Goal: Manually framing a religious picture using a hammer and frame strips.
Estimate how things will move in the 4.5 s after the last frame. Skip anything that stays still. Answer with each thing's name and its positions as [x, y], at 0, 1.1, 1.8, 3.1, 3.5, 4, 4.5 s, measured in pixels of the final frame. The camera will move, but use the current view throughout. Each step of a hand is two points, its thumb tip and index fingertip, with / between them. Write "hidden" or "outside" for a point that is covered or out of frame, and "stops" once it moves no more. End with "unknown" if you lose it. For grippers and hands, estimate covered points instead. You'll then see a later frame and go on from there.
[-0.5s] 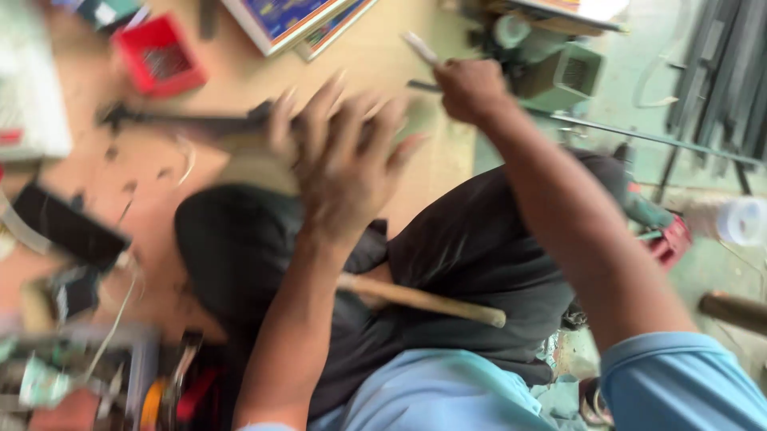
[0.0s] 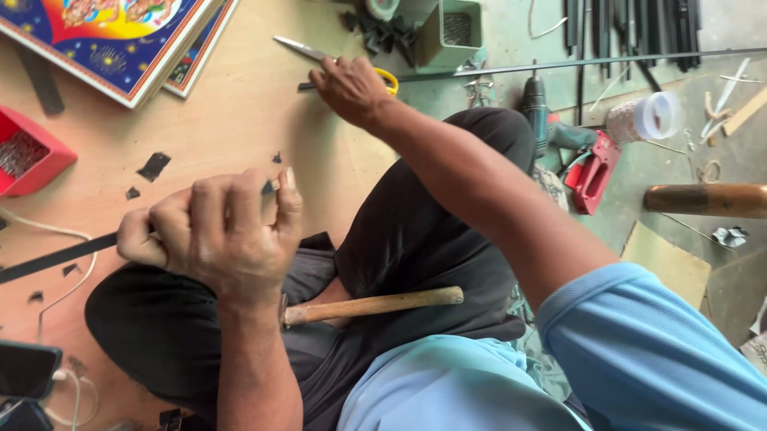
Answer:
yellow-handled scissors: [345, 65] [331, 77] stops
colorful religious picture board: [120, 243] [108, 275] [222, 191] [201, 217] [183, 216] [180, 222] [112, 249]
long dark frame strip: [539, 66] [524, 57] [470, 109] [187, 267] [290, 197] [366, 158] [328, 169]
left hand: [279, 175]/[258, 190] [276, 205]/[241, 198] [66, 210]/[74, 213] [13, 286]/[79, 200] [38, 218]/[72, 205] outside/[37, 240] [247, 145]/[216, 129]
right hand: [327, 83]/[327, 75] [401, 67]/[365, 43] [367, 111]/[353, 96] [54, 256]/[36, 252] [169, 200]/[143, 199] [290, 148]/[277, 149] [276, 153]/[258, 161]

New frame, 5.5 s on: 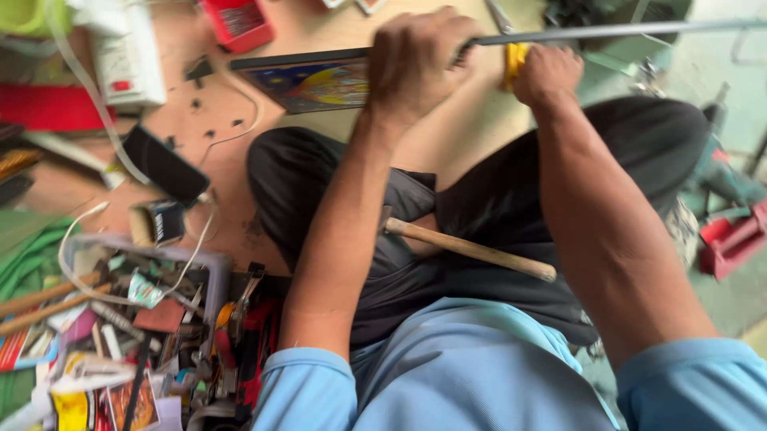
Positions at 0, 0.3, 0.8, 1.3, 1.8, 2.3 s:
yellow-handled scissors: [512, 43] [509, 49] [490, 82] [483, 164] [474, 103] [471, 110]
colorful religious picture board: [348, 81] [349, 76] [339, 80] [334, 81] [324, 80] [330, 83]
long dark frame strip: [563, 34] [547, 33] [569, 26] [539, 25] [511, 33] [535, 40]
left hand: [477, 46]/[473, 35] [479, 42]/[473, 30] [474, 46]/[469, 29] [469, 38]/[456, 29] [464, 40]/[452, 32] [466, 45]/[455, 36]
right hand: [521, 76]/[534, 63] [497, 91]/[520, 81] [484, 123]/[470, 114] [495, 214]/[465, 193] [468, 163]/[455, 135] [464, 162]/[455, 144]

